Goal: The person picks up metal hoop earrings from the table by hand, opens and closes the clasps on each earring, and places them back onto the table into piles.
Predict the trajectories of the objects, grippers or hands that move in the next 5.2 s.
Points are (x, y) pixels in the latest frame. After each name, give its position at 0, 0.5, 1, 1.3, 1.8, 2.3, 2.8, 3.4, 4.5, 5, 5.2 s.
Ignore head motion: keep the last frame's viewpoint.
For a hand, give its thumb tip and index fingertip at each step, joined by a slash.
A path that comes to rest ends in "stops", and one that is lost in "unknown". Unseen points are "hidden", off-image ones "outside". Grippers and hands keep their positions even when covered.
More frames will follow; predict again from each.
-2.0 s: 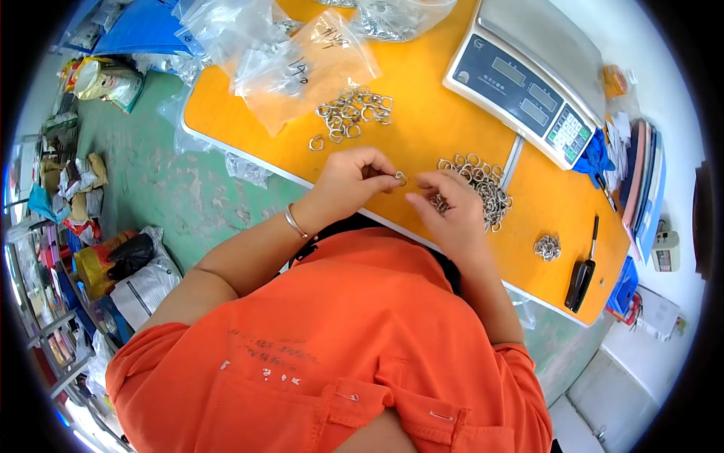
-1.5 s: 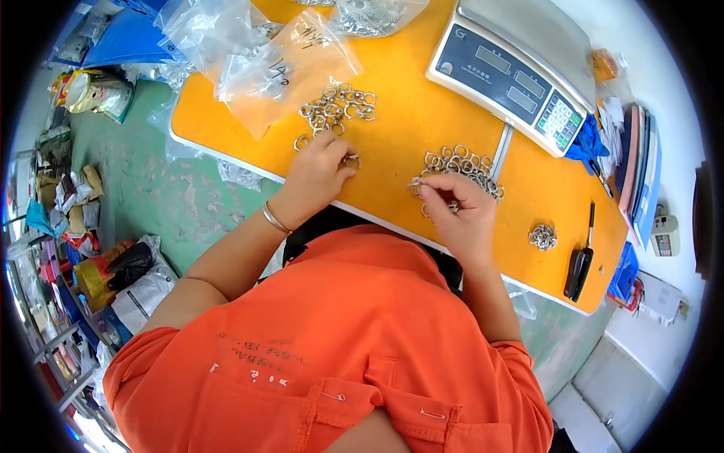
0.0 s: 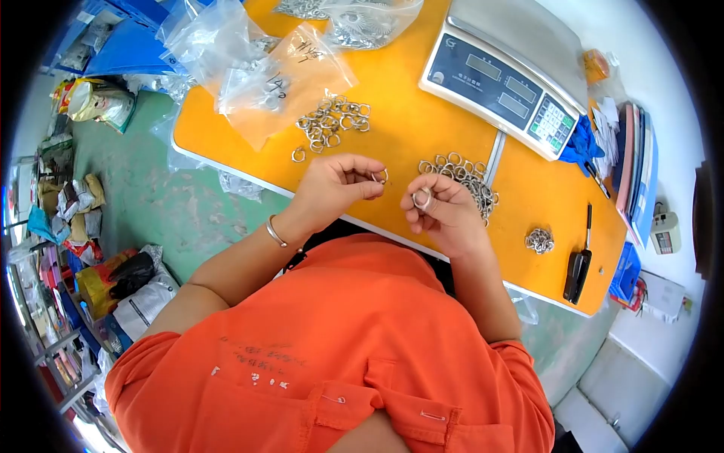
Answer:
silver hoop earring: (380, 176) (390, 175) (412, 175) (405, 177) (395, 166) (407, 185) (436, 199) (451, 199) hidden hidden hidden
silver hoop earring: (299, 154) (299, 154) (299, 154) (299, 154) (299, 154) (299, 154) (299, 154) (313, 160) (432, 192) hidden hidden
silver hoop earring: hidden hidden hidden hidden hidden hidden hidden hidden (348, 155) (365, 165) (382, 178)
left hand: (377, 180)/(381, 168) (387, 189)/(388, 180) (407, 202)/(412, 184) (404, 195)/(405, 177) (390, 178)/(394, 171) (396, 182)/(397, 180) (377, 182)/(377, 172) (324, 163)/(319, 153) (346, 162)/(346, 148) (358, 170)/(357, 163) (373, 181)/(376, 175)
right hand: (420, 193)/(412, 188) (413, 194)/(404, 187) (407, 197)/(424, 155) (410, 200)/(406, 181) (423, 198)/(416, 191) (430, 194)/(433, 188) (433, 196)/(428, 193) (448, 196)/(446, 193) (437, 193)/(431, 187) (482, 197)/(478, 188) (447, 190)/(440, 180)

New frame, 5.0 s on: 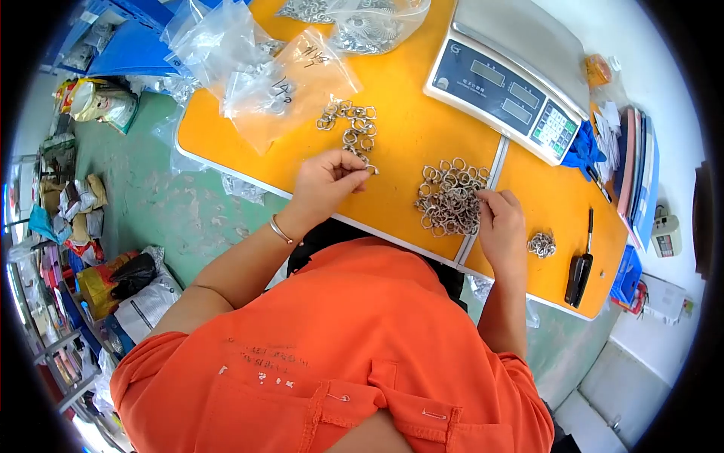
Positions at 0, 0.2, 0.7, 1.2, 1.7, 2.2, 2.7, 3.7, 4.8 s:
silver hoop earring: (371, 170) (388, 184) (415, 201) (418, 200) (471, 190) hidden hidden hidden hidden
silver hoop earring: hidden hidden hidden hidden (344, 155) (392, 182) (416, 190) (415, 194) hidden
silver hoop earring: hidden hidden hidden hidden hidden hidden hidden (362, 167) (396, 188)
left hand: (363, 175)/(362, 169) (379, 186)/(381, 180) (357, 168)/(361, 148) (356, 167)/(356, 153) (349, 162)/(348, 151) (384, 177)/(385, 155) (395, 190)/(394, 171) (358, 163)/(358, 153) (385, 180)/(388, 179)
right hand: (486, 202)/(482, 194) (452, 196)/(445, 186) (415, 208)/(415, 204) (420, 206)/(420, 200) (477, 195)/(475, 185) (416, 201)/(423, 191) (415, 196)/(419, 193) (421, 203)/(423, 198) (460, 196)/(458, 187)

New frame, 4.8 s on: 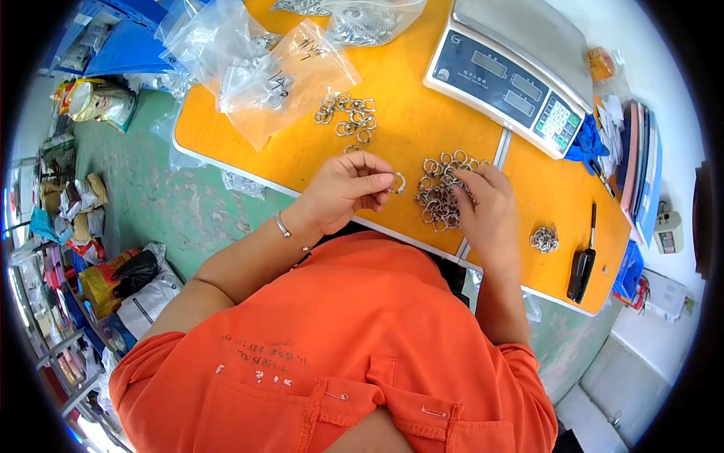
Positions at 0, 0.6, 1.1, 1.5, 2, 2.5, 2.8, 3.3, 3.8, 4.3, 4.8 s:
silver hoop earring: (396, 182) (419, 194) (443, 188) hidden hidden hidden hidden hidden hidden hidden hidden
silver hoop earring: hidden (362, 160) (381, 167) (403, 189) (414, 194) (437, 202) (440, 201) (433, 205) (423, 194) (421, 186) (421, 187)
silver hoop earring: hidden hidden hidden hidden (363, 163) (386, 163) stops
left hand: (384, 174)/(387, 173) (360, 164)/(364, 146) (372, 166)/(374, 162) (392, 193)/(397, 165) (357, 159)/(361, 152) (364, 159)/(365, 148) (374, 166)/(376, 155) (386, 172)/(387, 154) (416, 202)/(421, 191) (406, 189)/(410, 179) (407, 189)/(410, 179)
right hand: (462, 190)/(459, 181) (422, 197)/(423, 196) (449, 191)/(451, 186) (411, 195)/(414, 187) (424, 200)/(424, 189) (434, 195)/(432, 189) (441, 197)/(435, 190) (430, 198)/(427, 195) stops

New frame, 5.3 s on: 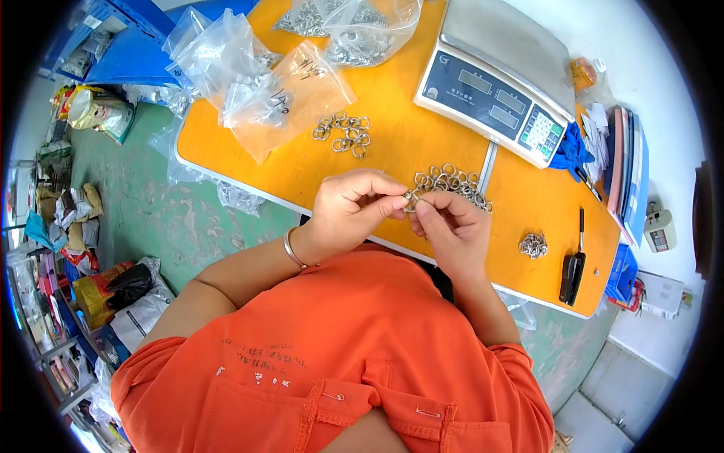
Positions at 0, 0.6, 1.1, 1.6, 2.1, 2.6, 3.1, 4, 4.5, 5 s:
silver hoop earring: (409, 200) (409, 204) (409, 200) (547, 240) hidden hidden hidden hidden hidden hidden
silver hoop earring: (380, 174) (380, 174) (380, 174) (380, 174) (396, 173) (414, 195) (445, 203) (432, 222) (464, 224) hidden
silver hoop earring: (351, 173) (351, 173) (351, 173) hidden hidden hidden (352, 176) (409, 217) (413, 202) (415, 200)
left hand: (399, 203)/(402, 194) (399, 203)/(402, 199) (397, 205)/(398, 197) (361, 164)/(363, 151) (387, 179)/(387, 170) (405, 205)/(406, 191) (350, 181)/(353, 169) (416, 228)/(428, 219) (406, 208)/(408, 202) (401, 203)/(410, 189)
right hand: (421, 205)/(416, 204) (418, 207)/(413, 208) (417, 207)/(416, 205) (550, 239)/(550, 238) (550, 240)/(552, 238) (415, 211)/(417, 204) (441, 203)/(436, 198) (427, 221)/(422, 217) (439, 207)/(440, 204) (417, 209)/(420, 203)

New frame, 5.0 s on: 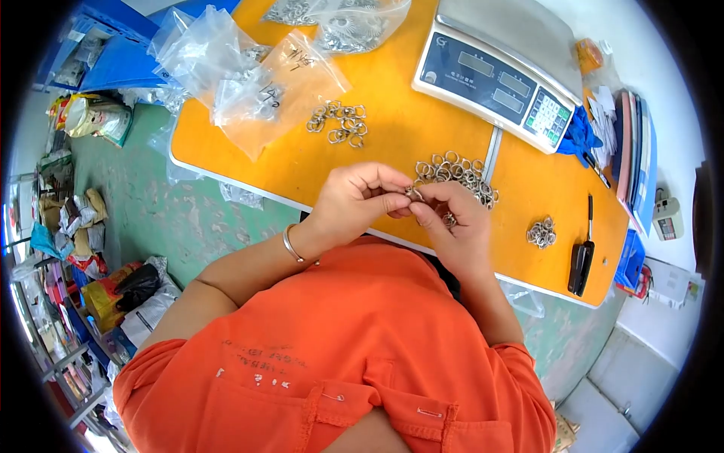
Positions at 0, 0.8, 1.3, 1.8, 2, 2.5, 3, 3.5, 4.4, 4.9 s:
silver hoop earring: hidden (346, 171) (376, 159) (346, 168) (335, 165) (341, 165) (347, 173) (363, 184) (362, 181) (364, 188)
silver hoop earring: hidden hidden hidden (353, 129) (350, 130) (360, 145) (360, 175) (373, 184) (374, 184) (386, 184)
left hand: (400, 198)/(409, 181) (343, 165)/(343, 155) (367, 164)/(367, 157) (348, 173)/(343, 161) (337, 171)/(331, 160) (334, 170)/(333, 164) (342, 174)/(342, 169) (359, 193)/(356, 184) (359, 187)/(355, 176) (361, 192)/(359, 184)
right hand: (417, 204)/(420, 197) (445, 174)/(450, 170) (378, 165)/(380, 155) (378, 146)/(375, 135) (356, 136)/(354, 125) (378, 147)/(373, 142) (373, 174)/(368, 175) (375, 184)/(368, 181) (385, 186)/(381, 179) (390, 184)/(383, 179)

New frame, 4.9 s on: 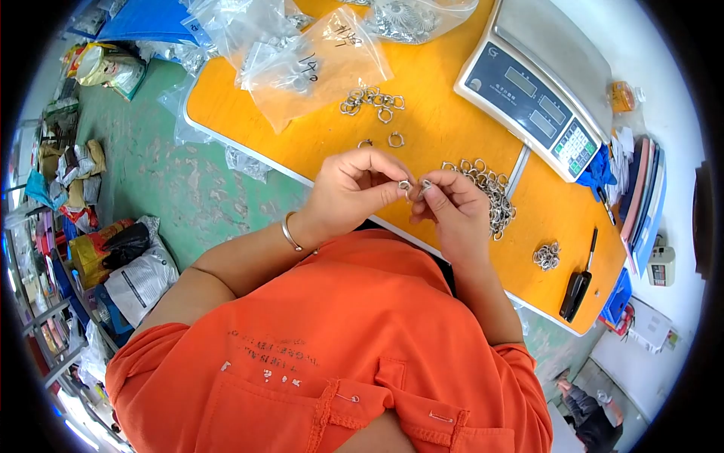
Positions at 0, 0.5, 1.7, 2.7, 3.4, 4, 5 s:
silver hoop earring: (405, 186) (411, 194) (416, 196) (438, 206) (450, 208) (496, 223) (515, 227)
silver hoop earring: (425, 185) (431, 200) (429, 193) (559, 251) hidden hidden hidden
silver hoop earring: (364, 144) (364, 144) (364, 144) (364, 144) (364, 144) (364, 144) (440, 199)
left hand: (401, 189)/(401, 181) (407, 194)/(407, 187) (409, 197)/(409, 188) (428, 207)/(431, 199) (437, 213)/(441, 205) (361, 150)/(363, 136) (433, 202)/(440, 191)
right hand: (428, 186)/(421, 179) (430, 194)/(420, 191) (435, 199)/(432, 193) (562, 255)/(566, 250) (449, 217)/(458, 207) (491, 217)/(485, 212) (513, 222)/(507, 219)

